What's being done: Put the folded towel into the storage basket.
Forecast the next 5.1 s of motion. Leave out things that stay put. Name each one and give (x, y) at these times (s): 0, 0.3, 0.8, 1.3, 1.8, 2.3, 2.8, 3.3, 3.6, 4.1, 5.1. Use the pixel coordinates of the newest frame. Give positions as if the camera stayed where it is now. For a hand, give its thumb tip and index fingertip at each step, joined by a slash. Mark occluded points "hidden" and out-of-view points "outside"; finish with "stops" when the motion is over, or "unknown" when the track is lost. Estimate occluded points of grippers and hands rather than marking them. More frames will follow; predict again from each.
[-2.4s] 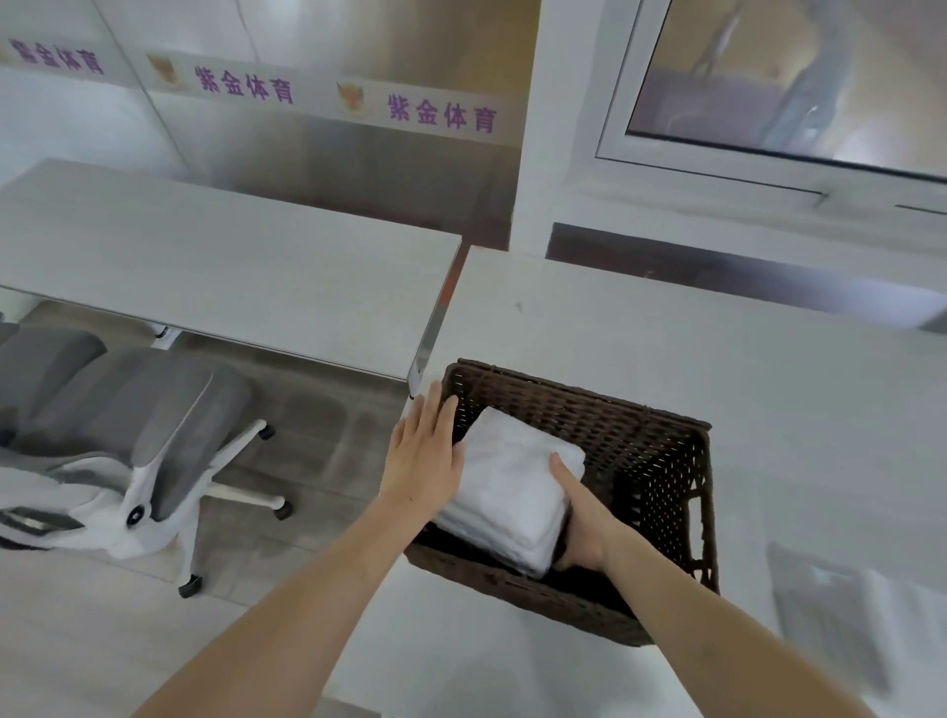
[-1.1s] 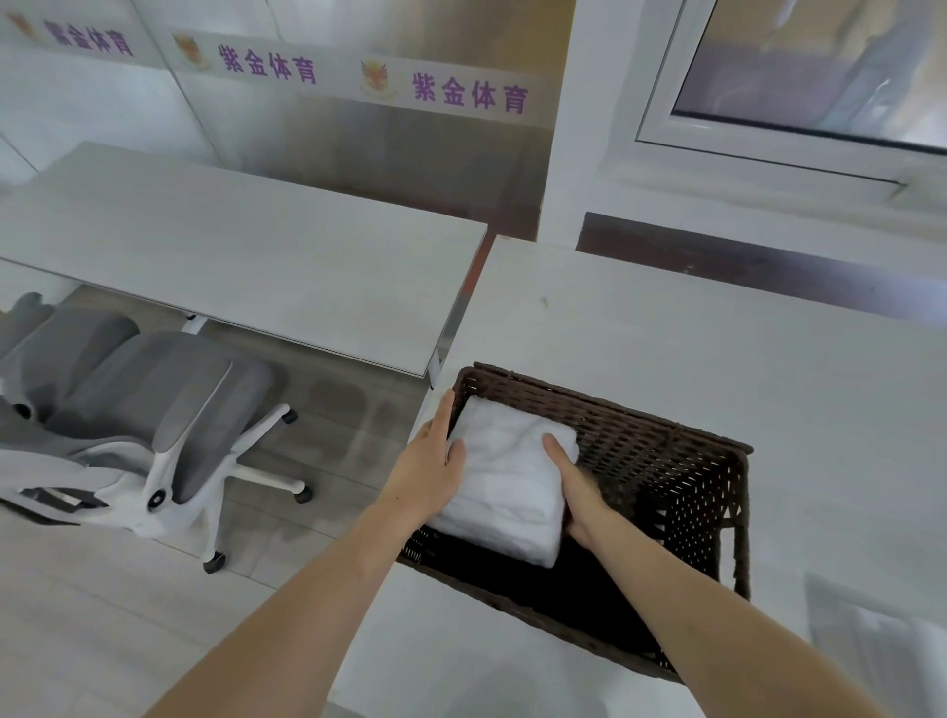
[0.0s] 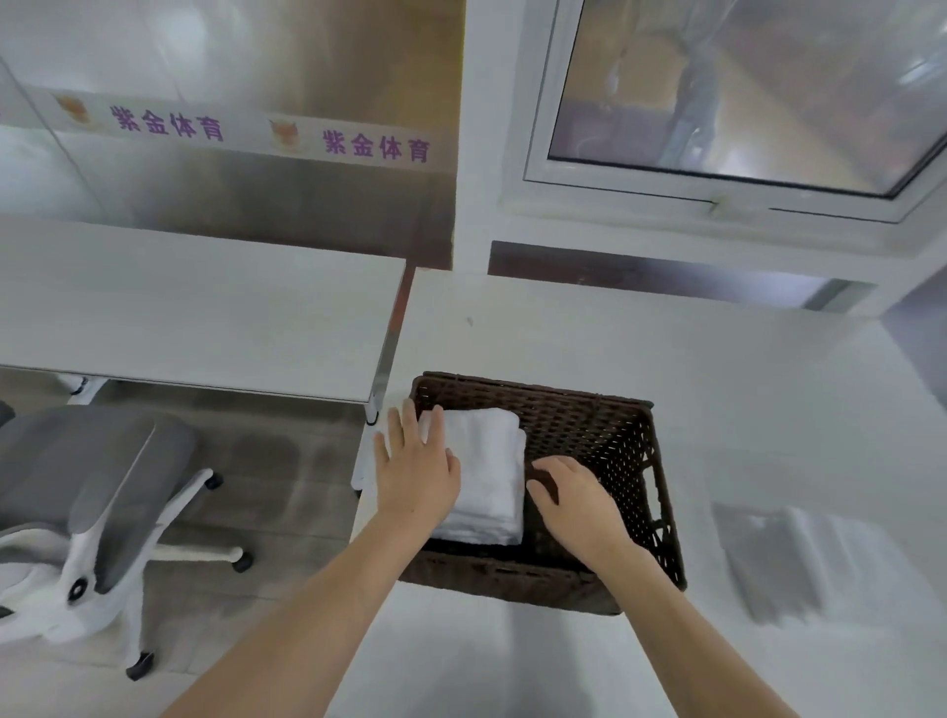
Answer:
stack of folded white towels: (473, 474) (453, 471) stops
stack of folded white towels: (836, 565) (836, 565) (836, 565) (817, 567) (811, 569) (849, 554) (822, 459) (608, 440) (570, 450) (577, 468) (583, 484)
left hand: (444, 448)/(431, 403) (575, 479)/(571, 437) (872, 591)/(852, 555) (832, 553)/(774, 516) (825, 556)/(760, 548) (888, 528)/(804, 520) (859, 437)/(726, 398) (579, 414)/(589, 431) (550, 423)/(565, 451) (563, 442)/(564, 460) (569, 450)/(561, 459)
right hand: (531, 482)/(534, 462) (655, 517)/(654, 500) (927, 609)/(920, 590) (891, 567)/(895, 546) (884, 568)/(851, 574) (926, 554)/(875, 558) (926, 470)/(848, 456) (665, 432)/(673, 434) (608, 430)/(629, 444) (617, 452)/(626, 454) (601, 502)/(577, 451)

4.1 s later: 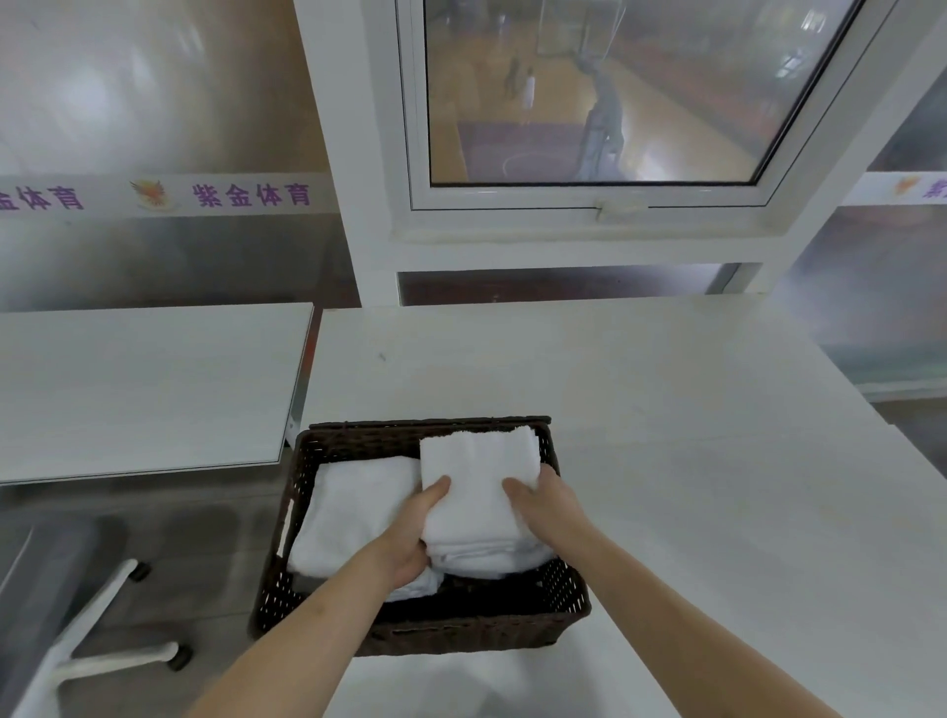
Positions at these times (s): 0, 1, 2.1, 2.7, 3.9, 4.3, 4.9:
stack of folded white towels: (481, 499) (492, 514) (491, 517) (493, 506) (500, 504) (496, 517) (501, 524)
left hand: (455, 477)/(466, 493) (466, 483)/(466, 492) (417, 531)/(406, 481) (418, 530)/(408, 480) (418, 527)/(407, 481) (396, 514)/(387, 475) (426, 518)/(400, 483)
right hand: (507, 479)/(523, 477) (504, 532)/(476, 482) (476, 551)/(445, 494) (459, 584)/(456, 584) (469, 593)/(457, 596) (478, 489)/(466, 471) (465, 538)/(458, 496)

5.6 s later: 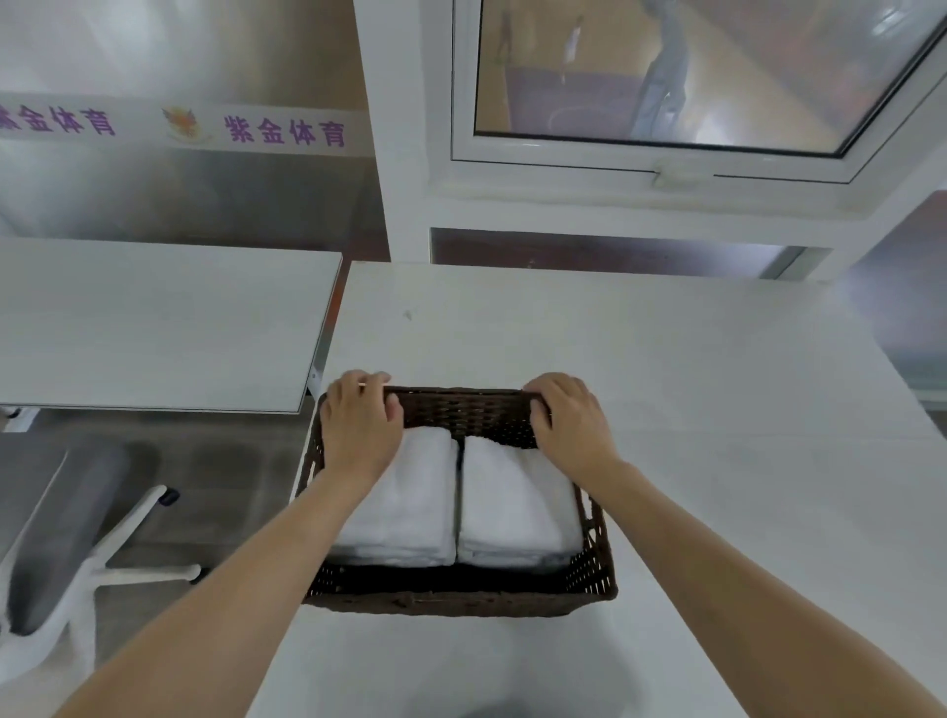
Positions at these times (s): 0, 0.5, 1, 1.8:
brown wicker basket with hinged lid: (459, 503) (454, 498) (451, 495) (430, 582)
left hand: (386, 398)/(383, 382) (337, 384)/(339, 392) (347, 368)/(320, 336) (238, 397)/(284, 403)
right hand: (540, 403)/(528, 392) (565, 386)/(570, 414) (559, 381)/(596, 342) (642, 437)/(629, 403)

